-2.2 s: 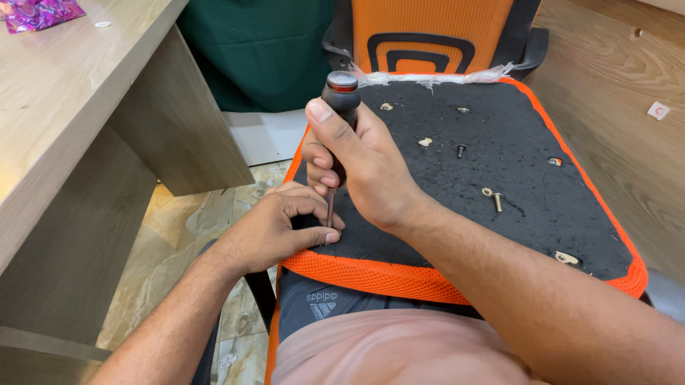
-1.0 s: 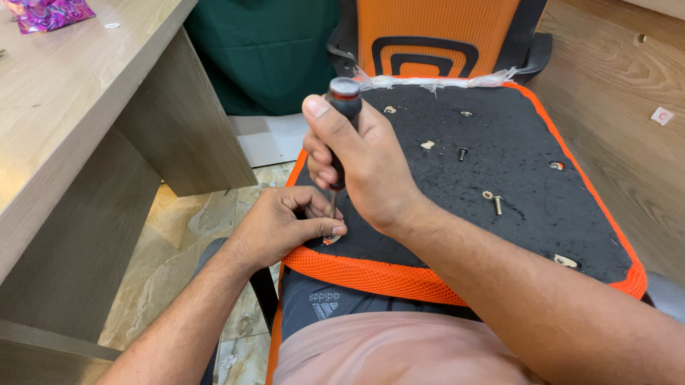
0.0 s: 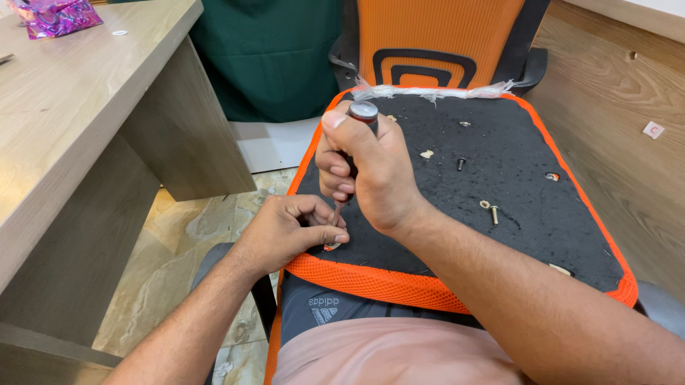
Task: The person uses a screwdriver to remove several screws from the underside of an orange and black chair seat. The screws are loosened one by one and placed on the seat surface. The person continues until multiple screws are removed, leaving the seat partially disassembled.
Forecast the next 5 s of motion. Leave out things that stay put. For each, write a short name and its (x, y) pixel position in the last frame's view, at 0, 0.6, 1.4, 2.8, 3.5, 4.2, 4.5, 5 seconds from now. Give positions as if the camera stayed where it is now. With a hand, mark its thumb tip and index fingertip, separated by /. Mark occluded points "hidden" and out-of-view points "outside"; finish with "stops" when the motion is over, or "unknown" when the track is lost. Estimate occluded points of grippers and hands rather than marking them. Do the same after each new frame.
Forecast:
black and red screwdriver: (351, 160) (436, 136) (469, 176) (514, 184) (515, 173) (561, 176) (566, 190) (592, 163)
orange and black chair seat: (454, 199) (448, 202) (445, 196) (439, 199) stops
left hand: (344, 237)/(337, 232) (355, 234)/(356, 197) (368, 200)/(358, 172) (382, 146)/(359, 127) (375, 153)/(342, 131) (365, 166)/(310, 147) (351, 151)/(303, 131) (347, 159)/(296, 141)
right hand: (335, 116)/(341, 145) (498, 63)/(483, 83) (467, 121)/(473, 118) (555, 119)/(546, 123) (554, 116)/(542, 123) (595, 108)/(587, 123) (601, 134)/(593, 155) (637, 100)/(623, 117)

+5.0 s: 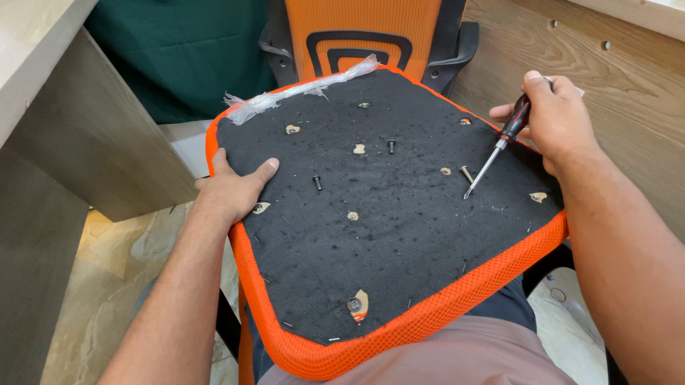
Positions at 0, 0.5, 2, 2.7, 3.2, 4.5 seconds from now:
black and red screwdriver: (506, 137) (520, 175) (459, 167) (474, 139) (440, 135) (388, 136)
orange and black chair seat: (375, 192) (369, 195) (351, 188) (367, 180) (364, 183) (377, 181)
left hand: (275, 167)/(216, 154) (242, 162)/(210, 148) (211, 170)/(157, 158) (224, 202)/(166, 208) (318, 221)/(299, 173) (372, 235)/(367, 224)
right hand: (534, 72)/(526, 89) (544, 115)/(531, 143) (508, 118)/(494, 134) (519, 81)/(503, 106) (486, 62)/(478, 65) (382, 146)/(370, 129)

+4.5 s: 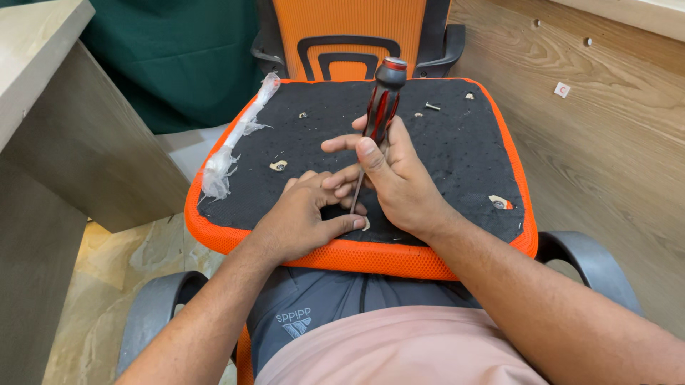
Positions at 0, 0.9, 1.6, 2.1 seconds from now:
right hand: (369, 140)/(359, 125) (367, 156)/(353, 126) (367, 162)/(349, 148) (368, 164)/(359, 157)

